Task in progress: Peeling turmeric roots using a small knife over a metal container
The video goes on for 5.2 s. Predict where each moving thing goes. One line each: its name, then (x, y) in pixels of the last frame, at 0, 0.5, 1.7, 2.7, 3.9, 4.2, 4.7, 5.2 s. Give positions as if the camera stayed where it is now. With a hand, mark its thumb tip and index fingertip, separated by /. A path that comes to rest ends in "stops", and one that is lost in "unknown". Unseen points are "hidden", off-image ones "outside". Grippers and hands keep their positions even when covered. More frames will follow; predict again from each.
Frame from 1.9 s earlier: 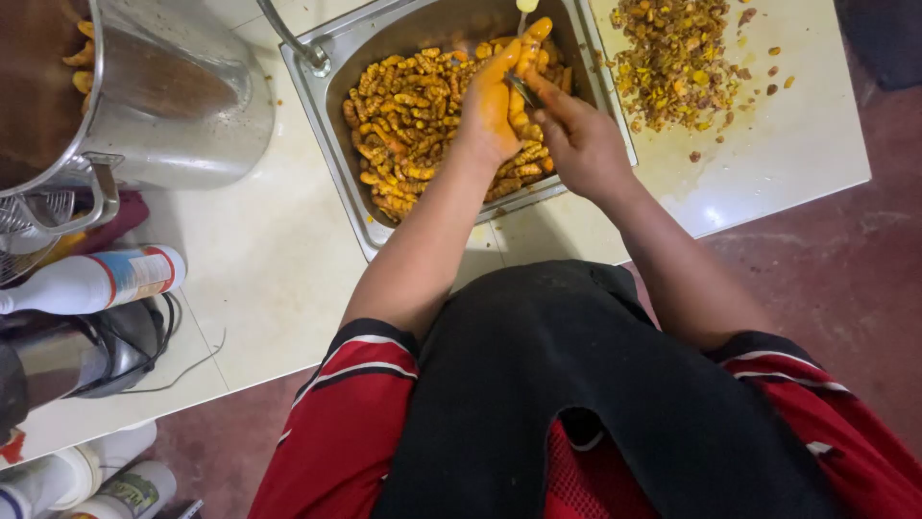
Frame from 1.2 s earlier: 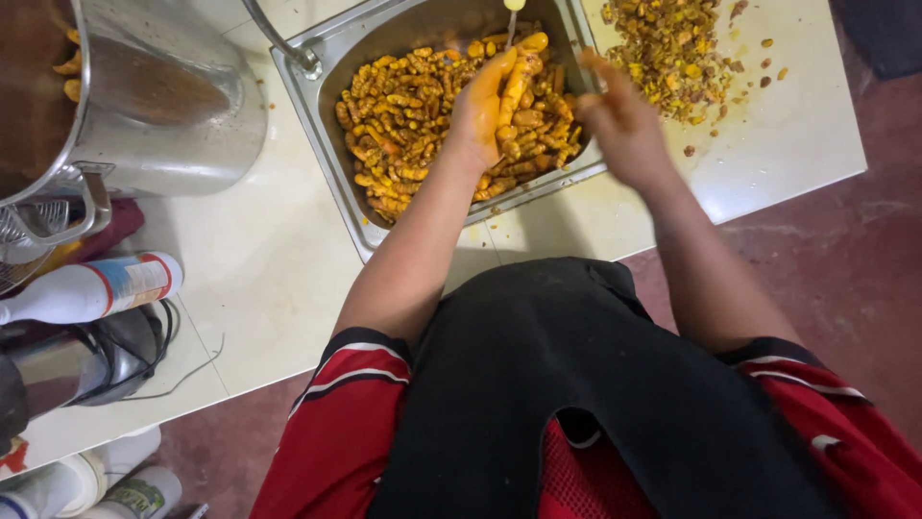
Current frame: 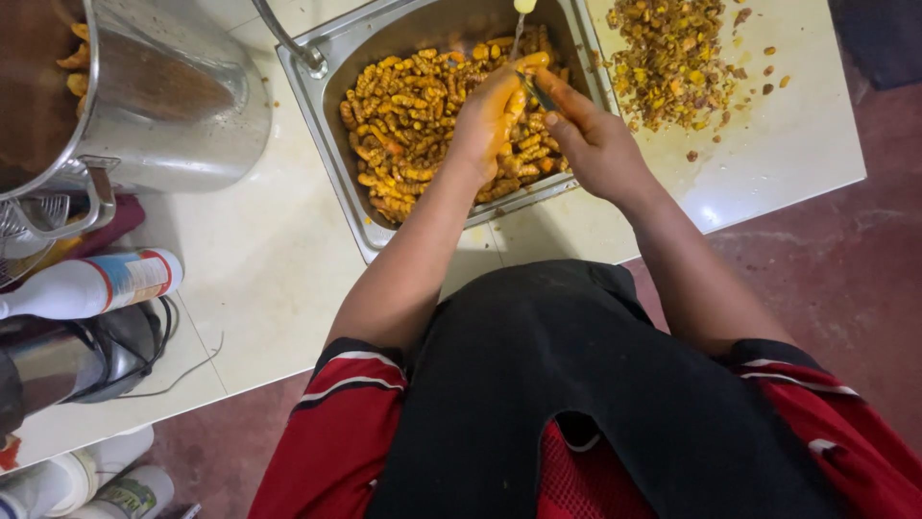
small knife: (540, 94) (614, 123) (527, 118) (523, 119) (671, 113) (542, 106) (537, 126) (530, 126)
long branched turmeric root: (516, 98) (523, 78) (526, 71) (528, 67) (501, 76) (515, 77) (518, 88) (508, 99)
left hand: (516, 79)/(542, 57) (512, 43)/(545, 54) (517, 35)/(547, 26) (529, 38)/(556, 25) (503, 32)/(521, 36) (525, 34)/(553, 53) (539, 39)/(553, 40) (514, 75)/(527, 69)
right hand: (549, 118)/(542, 72) (607, 88)/(594, 66) (536, 135)/(527, 107) (537, 139)/(520, 99) (678, 71)/(700, 37) (556, 132)/(544, 106) (512, 155)/(533, 128) (506, 164)/(525, 116)

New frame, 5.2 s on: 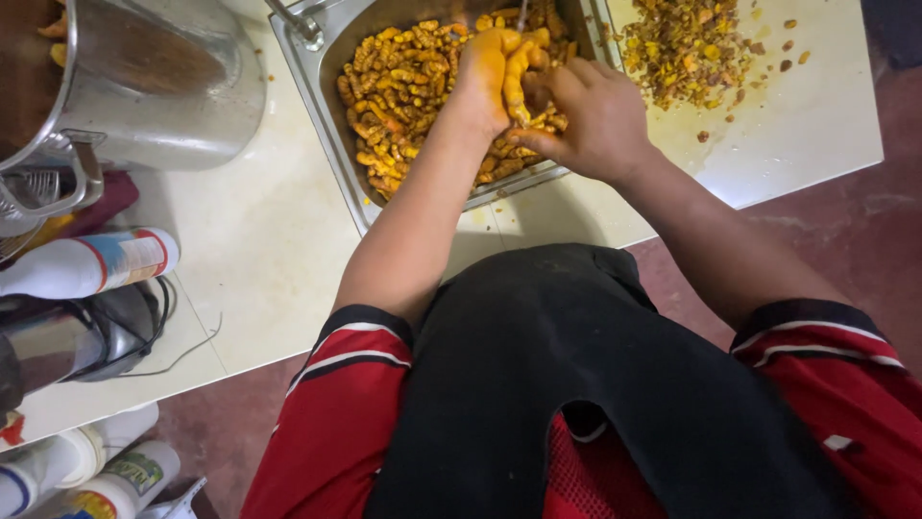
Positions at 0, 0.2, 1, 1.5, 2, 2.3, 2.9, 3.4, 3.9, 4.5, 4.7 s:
small knife: (541, 100) (538, 100) hidden hidden (542, 121) (664, 32) (579, 17) (536, 24) (525, 57) (524, 71) (525, 54)
long branched turmeric root: (517, 72) (527, 71) (536, 61) (530, 66) (530, 74) (526, 35) outside (524, 2) (520, 6) (526, 10) (527, 17)
left hand: (525, 46)/(539, 39) (537, 36)/(540, 61) (535, 2)/(535, 54) (541, 11)/(510, 43) (561, 4)/(520, 23) outside outside outside outside outside outside
right hand: (514, 141)/(536, 89) (519, 132)/(541, 116) (530, 112)/(572, 95) (525, 137)/(563, 108) (530, 131)/(567, 126) (675, 23)/(659, 75) (548, 62)/(583, 43) (512, 69)/(554, 38) (519, 80)/(535, 49) (518, 85)/(533, 60) (511, 88)/(542, 49)

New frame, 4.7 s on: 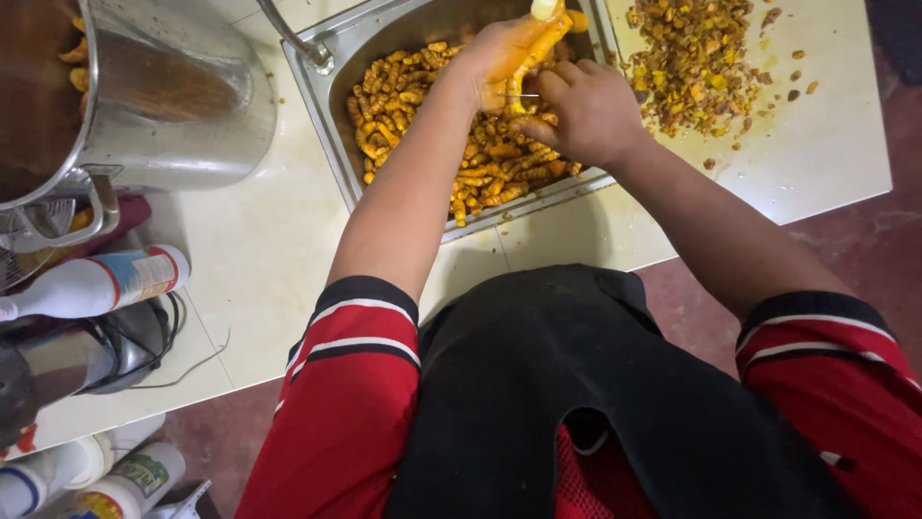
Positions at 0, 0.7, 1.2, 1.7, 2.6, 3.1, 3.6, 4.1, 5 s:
small knife: (527, 95) (534, 88) (531, 114) (688, 30) (534, 82) (540, 84) (703, 50) (557, 67) (559, 78)
long branched turmeric root: (530, 58) (541, 51) (528, 64) (531, 48) (533, 55) (532, 59) (530, 66) (536, 81) (537, 85)
left hand: (552, 12)/(569, 35) (549, 1)/(584, 27) (549, 19)/(572, 44) (546, 10)/(560, 9) (525, 16)/(561, 17) (522, 28)/(550, 27) (528, 25)/(557, 28) (533, 40)/(552, 54) (534, 51)/(554, 47)
right hand: (513, 128)/(544, 89) (515, 128)/(542, 84) (522, 129)/(538, 107) (691, 41)/(710, 73) (547, 99)/(539, 71) (551, 97)/(551, 74) (693, 52)/(741, 20) (567, 90)/(565, 46) (567, 95)/(562, 53)

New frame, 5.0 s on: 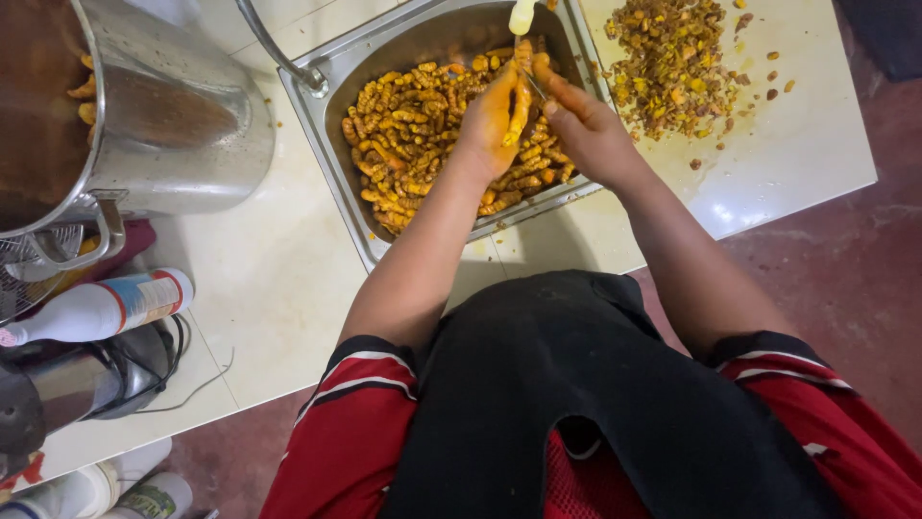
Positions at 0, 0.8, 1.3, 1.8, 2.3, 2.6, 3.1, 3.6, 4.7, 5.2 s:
small knife: (539, 89) (537, 90) (538, 91) (668, 73) (557, 75) (534, 81) (531, 82) (541, 80) (665, 89) (558, 83)
long branched turmeric root: (520, 98) (518, 118) (522, 120) (522, 92) (517, 88) (505, 107) (511, 80) (516, 87) (512, 98) (530, 102)
left hand: (515, 66)/(534, 62) (514, 79)/(527, 79) (516, 80)/(535, 87) (522, 54)/(537, 41) (511, 37)/(536, 81) (500, 66)/(520, 88) (500, 64)/(512, 79) (502, 68)/(509, 61) (508, 45)/(526, 52) (541, 81)/(555, 77)
right hand: (547, 105)/(540, 66) (552, 111)/(542, 72) (549, 109)/(548, 86) (668, 62)/(669, 9) (565, 98)/(569, 58) (542, 99)/(540, 49) (542, 102)/(538, 61) (547, 99)/(540, 63) (657, 79)/(675, 31) (573, 106)/(571, 59)

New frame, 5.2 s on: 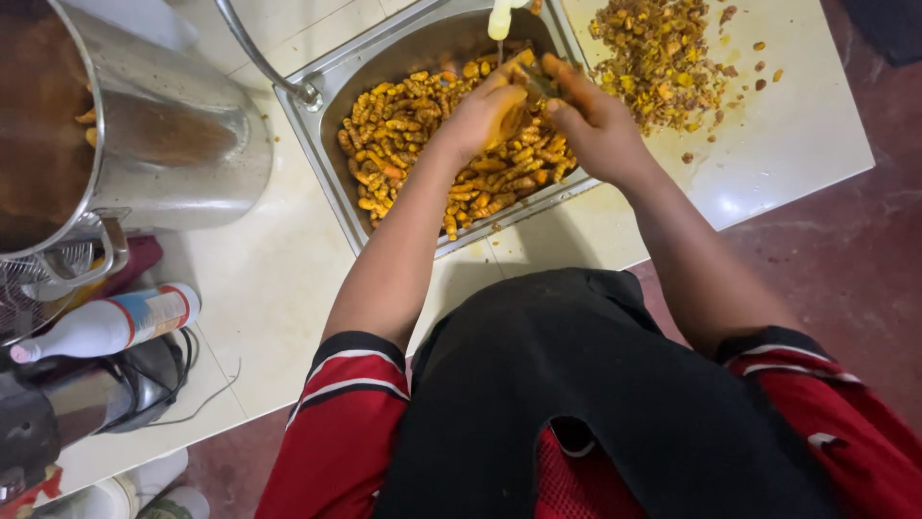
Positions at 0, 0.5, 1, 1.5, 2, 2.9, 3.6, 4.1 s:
small knife: (539, 84) (540, 76) (615, 112) (506, 91) (525, 105) (576, 114) (569, 112) (539, 78)
long branched turmeric root: (514, 104) (512, 102) (502, 64) hidden hidden hidden hidden hidden
short ridged turmeric root: hidden hidden hidden hidden hidden hidden (511, 78) (488, 86)
left hand: (523, 83)/(538, 78) (519, 89)/(527, 68) (497, 75)/(499, 57) (419, 91)/(410, 96) (372, 85)/(369, 93) (472, 93)/(475, 88) (519, 32)/(524, 35) (515, 88)/(506, 82)
right hand: (554, 105)/(550, 59) (556, 97)/(541, 64) (612, 109)/(613, 82) (509, 78)/(497, 65) (489, 78)/(480, 49) (569, 116)/(561, 113) (563, 125)/(570, 113) (528, 105)/(528, 109)

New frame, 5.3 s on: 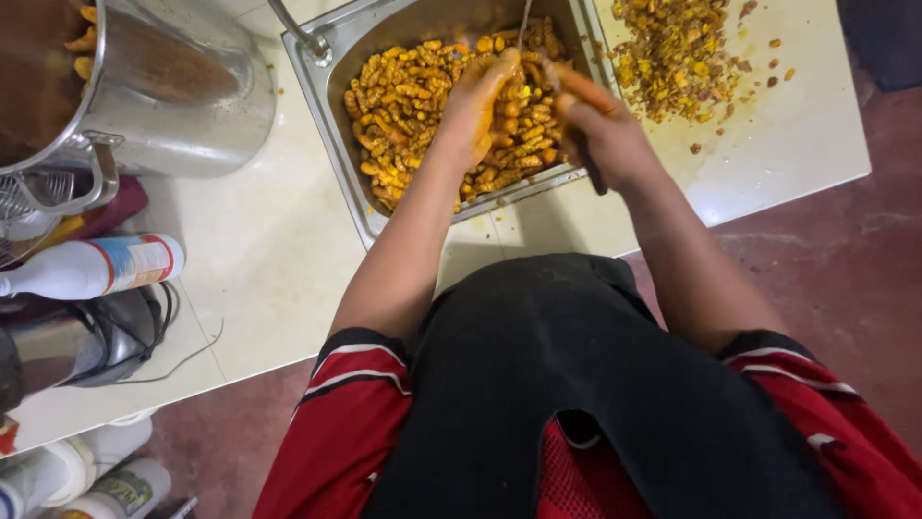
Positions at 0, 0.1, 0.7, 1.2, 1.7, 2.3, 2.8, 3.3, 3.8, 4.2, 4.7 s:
small knife: (569, 115) (609, 101) (532, 92) (507, 115) (519, 89) (522, 92) (519, 125) (528, 128) (566, 99) (597, 76) (537, 95)
short ridged turmeric root: (511, 87) (500, 92) (498, 93) (499, 87) (505, 98) (501, 102) (509, 100) (512, 100) (504, 92) (520, 95) (523, 100)
left hand: (512, 58)/(510, 68) (498, 75)/(501, 69) (489, 36)/(531, 40) (478, 25)/(507, 55) (483, 23)/(505, 68) (498, 30)/(504, 68) (508, 28)/(521, 67) (526, 45)/(532, 68) (483, 44)/(514, 65) (519, 66)/(532, 49) (527, 72)/(539, 65)
right hand: (564, 109)/(555, 74) (597, 95)/(605, 42) (535, 115)/(534, 101) (488, 127)/(527, 114) (492, 139)/(528, 110) (491, 149)/(533, 106) (495, 147)/(526, 122) (505, 145)/(546, 124) (601, 83)/(592, 103) (566, 98)/(604, 84) (519, 147)/(552, 116)

